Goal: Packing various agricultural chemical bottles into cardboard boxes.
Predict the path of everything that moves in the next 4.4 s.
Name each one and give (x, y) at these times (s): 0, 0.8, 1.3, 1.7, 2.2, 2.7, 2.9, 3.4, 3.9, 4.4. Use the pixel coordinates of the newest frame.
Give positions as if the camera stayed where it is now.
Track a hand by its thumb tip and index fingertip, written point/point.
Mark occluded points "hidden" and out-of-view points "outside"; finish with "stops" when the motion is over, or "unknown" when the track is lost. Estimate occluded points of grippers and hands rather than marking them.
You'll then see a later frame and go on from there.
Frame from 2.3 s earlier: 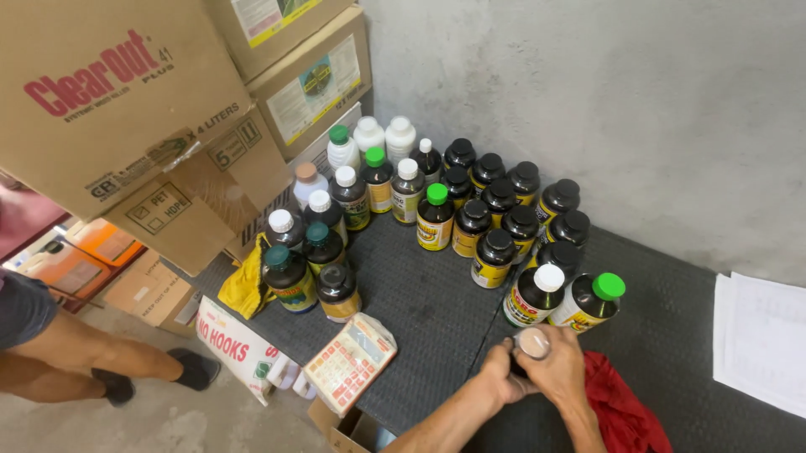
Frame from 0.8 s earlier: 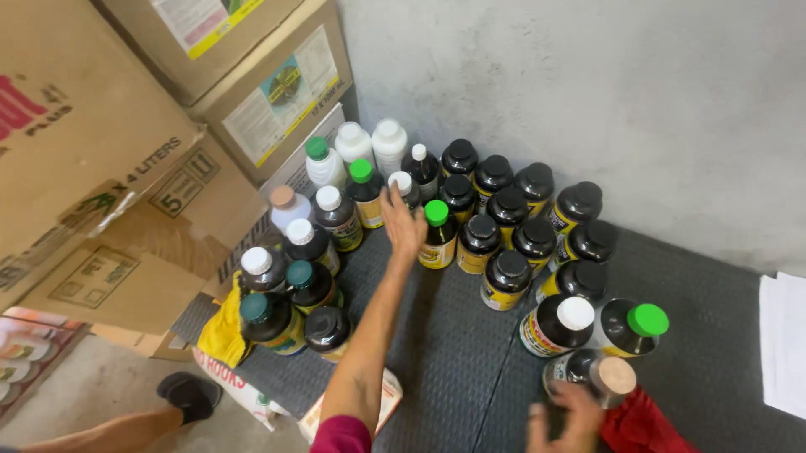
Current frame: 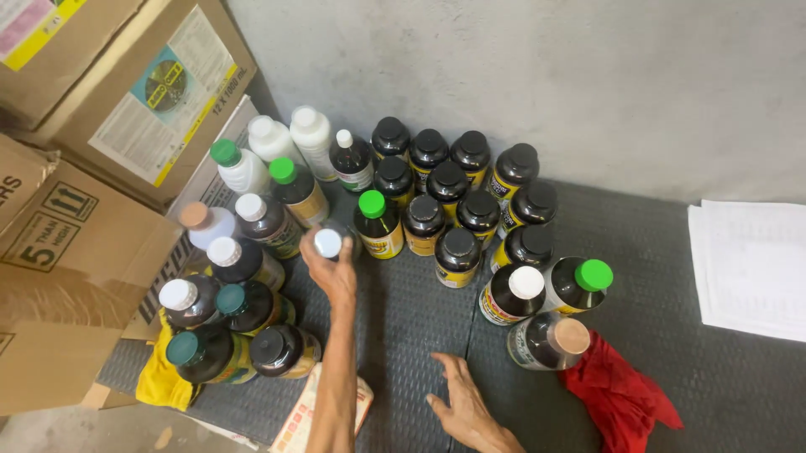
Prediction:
brown bottle with white cap and pale label: (331, 245) (505, 337) (495, 343) (490, 338) stops
black-capped jar with yellow label: (283, 351) (283, 351) (283, 351) (283, 351) (273, 347) (380, 284) (412, 275) (406, 256) (401, 266) (401, 266)
dark bottle with green cap and yellow label: (378, 225) (378, 225) (378, 225) (378, 225) (378, 225) (378, 225) (378, 225) (376, 209) (345, 272) (485, 414)
left hand: (350, 240)/(319, 228) (535, 354)/(511, 317) (531, 354)/(509, 317) (468, 371)/(450, 329) (284, 364)/(249, 352) (375, 307)/(347, 282) (399, 300)/(381, 267) (390, 210)/(359, 185) (360, 279)/(333, 256) (503, 450)/(484, 404)
right hand: (431, 398)/(436, 355) (487, 386)/(502, 358) (499, 423)/(504, 405) (452, 445)/(459, 420) (260, 372)/(275, 321) (363, 298)/(387, 271) (398, 283)/(425, 262) (393, 264)/(424, 250) (391, 312)/(395, 303) (515, 428)/(497, 419)

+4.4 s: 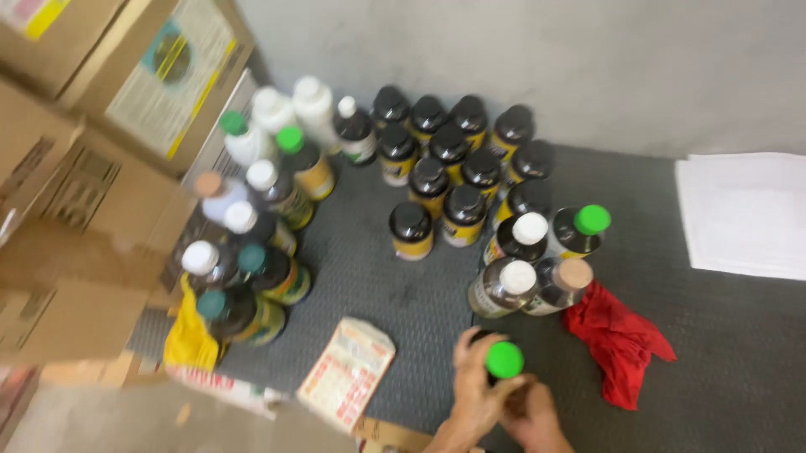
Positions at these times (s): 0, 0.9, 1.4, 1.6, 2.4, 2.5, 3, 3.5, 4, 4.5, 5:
dark bottle with green cap and yellow label: (497, 360) (530, 333) (531, 333) (540, 335) (512, 332) stops
dark bottle with teal cap: (273, 273) (273, 273) (273, 273) (273, 273) (264, 275) (271, 275) (347, 220) (361, 186) stops
dark bottle with teal cap: (239, 315) (239, 315) (239, 315) (239, 315) (224, 318) (227, 315) (234, 314) (293, 291) (360, 229) (351, 233) (351, 233)
brown bottle with white cap and orange-white label: (213, 266) (213, 266) (213, 266) (213, 266) (213, 266) (213, 266) (213, 266) (213, 266) (213, 266) (203, 272) (282, 299)
left hand: (519, 380)/(500, 341) (569, 346)/(570, 328) (571, 352)/(569, 328) (550, 362)/(549, 322) (238, 324)/(175, 330) (242, 316)/(186, 314) (243, 302)/(202, 301) (302, 286)/(270, 272) (370, 229)/(343, 207) (230, 300)/(257, 286) (246, 291)/(270, 284)
right hand: (525, 375)/(508, 368) (556, 329)/(528, 323) (543, 344)/(522, 342) (520, 354)/(502, 347) (241, 281)/(245, 246) (253, 283)/(262, 249) (334, 213)/(340, 185) (350, 223)/(363, 189) (356, 267)/(373, 231) (179, 276)/(170, 236) (268, 328)/(257, 300)

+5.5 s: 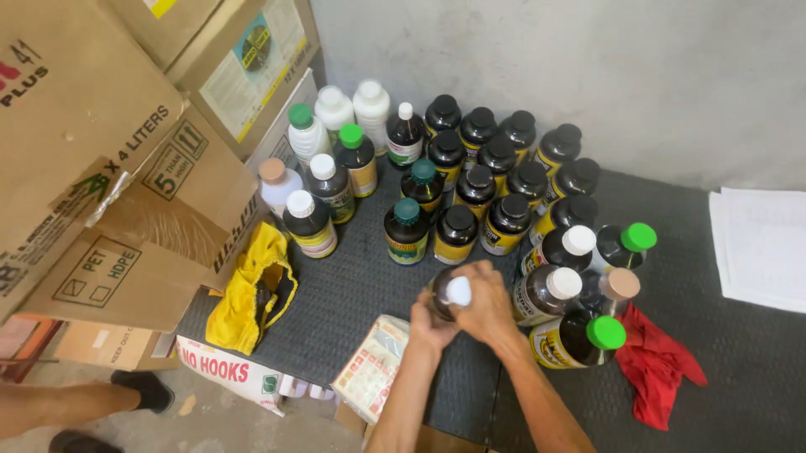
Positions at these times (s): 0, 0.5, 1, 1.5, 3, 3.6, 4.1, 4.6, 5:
brown bottle with white cap and orange-white label: (450, 293) (485, 255) (495, 249) stops
dark bottle with white cap and yellow-edged label: (309, 224) (309, 224) (306, 213) (355, 260) (450, 269) stops
white calculator with orange keys: (374, 369) (374, 369) (374, 369) (374, 369) (390, 365) (470, 393) (608, 404) (630, 379) (596, 378)
left hand: (428, 290)/(449, 279) (451, 268)/(449, 260) (293, 240)/(320, 232) (336, 255)/(354, 246) (370, 321)/(363, 304) (438, 391)/(436, 372) (578, 420)/(566, 389) (537, 379)/(546, 370) (343, 261)/(357, 261)
right hand: (456, 304)/(455, 277) (490, 252)/(499, 220) (294, 224)/(295, 183) (342, 269)/(348, 244) (451, 277)/(471, 244) (485, 405)/(497, 398) (621, 411)/(643, 412) (612, 402)/(637, 404) (363, 298)/(381, 267)

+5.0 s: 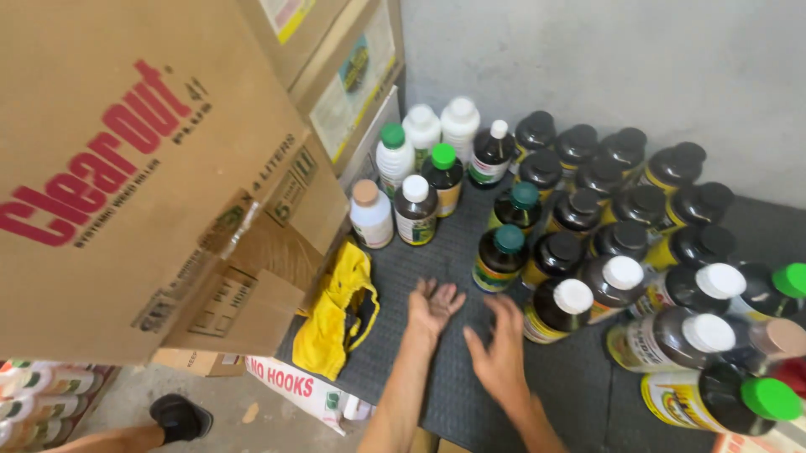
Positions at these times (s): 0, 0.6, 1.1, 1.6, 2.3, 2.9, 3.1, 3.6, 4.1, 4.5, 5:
dark bottle with white cap and green label: (416, 210) (411, 229) (522, 366) (593, 339) (602, 338) stops
white bottle with peach cap: (370, 214) (370, 214) (370, 214) (370, 214) (369, 205) (495, 307) stops
dark bottle with green cap and orange-yellow label: (442, 180) (442, 180) (442, 180) (442, 180) (442, 180) (442, 180) (442, 180) (435, 179) (428, 244) (452, 349) (528, 351)
left hand: (424, 282)/(436, 281) (397, 227)/(413, 224) (496, 351)/(531, 350) (552, 349)/(567, 359) (393, 214)/(354, 203) (503, 312)/(482, 283) (516, 326)/(486, 284) (453, 306)/(454, 280) (398, 249)/(422, 248) (435, 329)/(458, 332) (505, 345)/(525, 345)
right hand: (470, 330)/(490, 297) (404, 245)/(414, 219) (512, 373)/(538, 348) (597, 340)/(636, 324) (392, 273)/(419, 233) (485, 310)/(516, 282) (486, 310)/(507, 275) (421, 171)/(440, 131) (415, 260)/(420, 235) (451, 359)/(459, 330) (532, 363)/(550, 340)

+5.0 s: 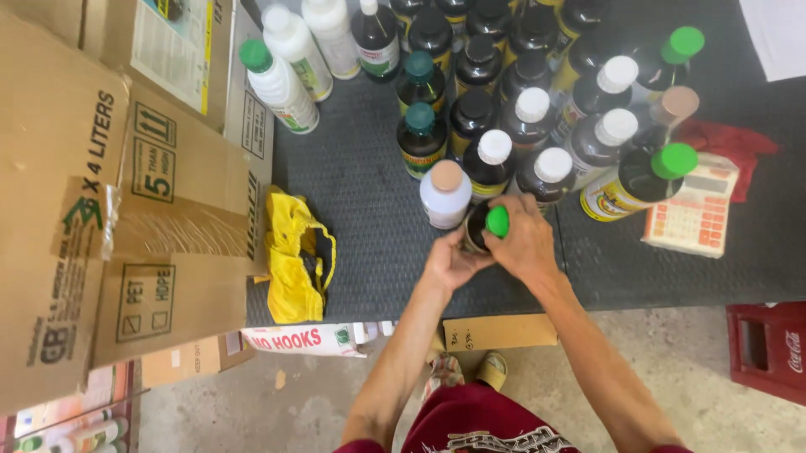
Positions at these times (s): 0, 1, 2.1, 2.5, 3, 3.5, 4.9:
white bottle with green cap: (278, 87) (278, 87) (278, 87) (278, 87) (278, 87) (274, 78) (440, 241)
left hand: (464, 229)/(481, 222) (460, 217)/(472, 210) (452, 229)/(459, 221) (446, 235)/(452, 226) (369, 190)/(344, 183) (292, 93)/(224, 72) (443, 241)/(428, 212)
right hand: (486, 235)/(494, 207) (487, 224)/(501, 188) (484, 214)/(499, 180) (483, 220)/(500, 184) (476, 224)/(496, 180) (339, 238)/(338, 195) (439, 262)/(467, 220)

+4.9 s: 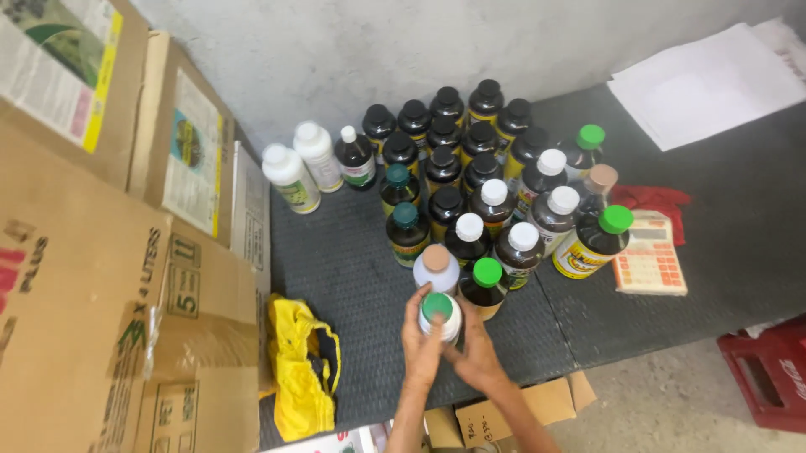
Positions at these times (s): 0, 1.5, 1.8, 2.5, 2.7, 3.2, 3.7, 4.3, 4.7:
white bottle with green cap: (440, 317) hidden hidden outside outside hidden hidden hidden hidden

